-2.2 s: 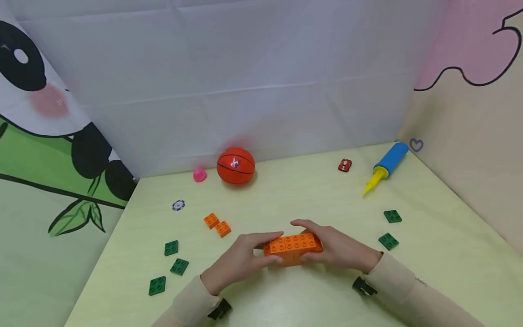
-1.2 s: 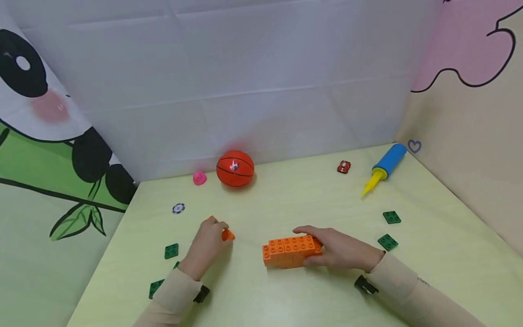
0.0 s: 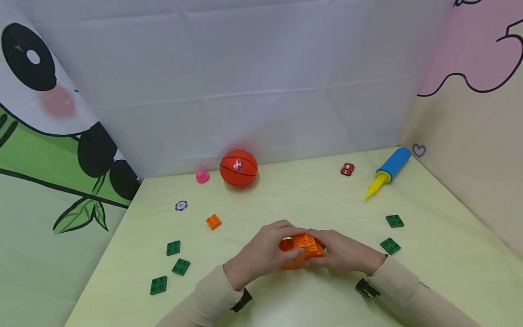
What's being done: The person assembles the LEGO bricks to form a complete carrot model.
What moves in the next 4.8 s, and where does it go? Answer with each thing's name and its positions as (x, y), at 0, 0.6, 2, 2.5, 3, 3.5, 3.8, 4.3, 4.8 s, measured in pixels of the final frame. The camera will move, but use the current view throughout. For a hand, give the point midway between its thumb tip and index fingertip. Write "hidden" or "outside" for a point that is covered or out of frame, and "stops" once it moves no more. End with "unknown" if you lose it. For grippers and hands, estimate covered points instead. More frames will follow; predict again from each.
small orange LEGO brick: (214, 222) (214, 222) (266, 231) (284, 241) stops
green square LEGO plate: (181, 266) (181, 266) (181, 266) (181, 266) (181, 266) (181, 266) (181, 266) (184, 261) (222, 243)
left hand: (298, 241) (289, 234) (263, 228) (280, 240) (280, 239) (266, 238) (199, 241) (181, 259) (222, 240)

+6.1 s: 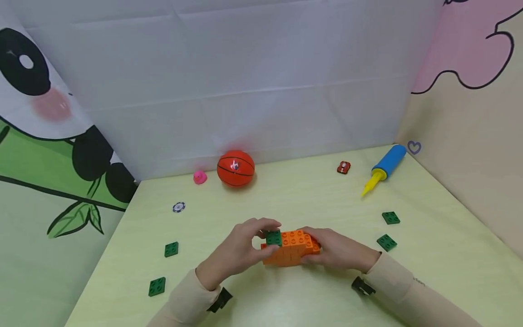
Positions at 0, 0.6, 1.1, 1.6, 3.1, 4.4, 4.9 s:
green square LEGO plate: (157, 286) (158, 284) (159, 282) (172, 272) (286, 238) (279, 240) (279, 239)
green square LEGO plate: (387, 243) (387, 243) (387, 243) (387, 243) (387, 243) (365, 234) (299, 236)
left hand: (272, 237) (225, 251) (157, 280) (172, 265) (282, 232) (269, 234) (269, 234)

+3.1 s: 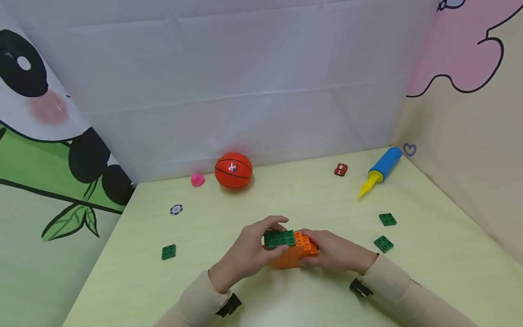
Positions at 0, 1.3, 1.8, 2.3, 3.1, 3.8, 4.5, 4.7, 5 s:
green square LEGO plate: (383, 243) (364, 235) (299, 237) stops
green square LEGO plate: (387, 219) (387, 219) (387, 219) (387, 219) (387, 221) (316, 229) (308, 232) stops
left hand: (281, 233) (268, 236) (268, 236) (268, 235) (268, 236) (268, 236) (269, 235) (261, 233) (193, 234)
right hand: (287, 250) (347, 233) (289, 233) (286, 231) (377, 221) (307, 226) (294, 228) (292, 227) (289, 230)

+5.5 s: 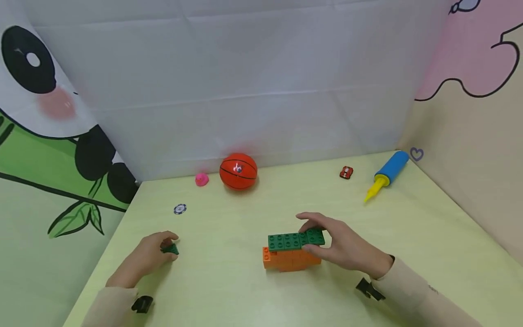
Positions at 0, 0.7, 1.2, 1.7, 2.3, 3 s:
green square LEGO plate: (170, 248) (267, 239) (267, 239) (268, 240) (267, 238) hidden
left hand: (174, 245) (267, 238) (269, 237) (265, 236) (262, 254) unknown
right hand: (292, 232) (292, 232) (292, 232) (297, 232) (307, 250) unknown

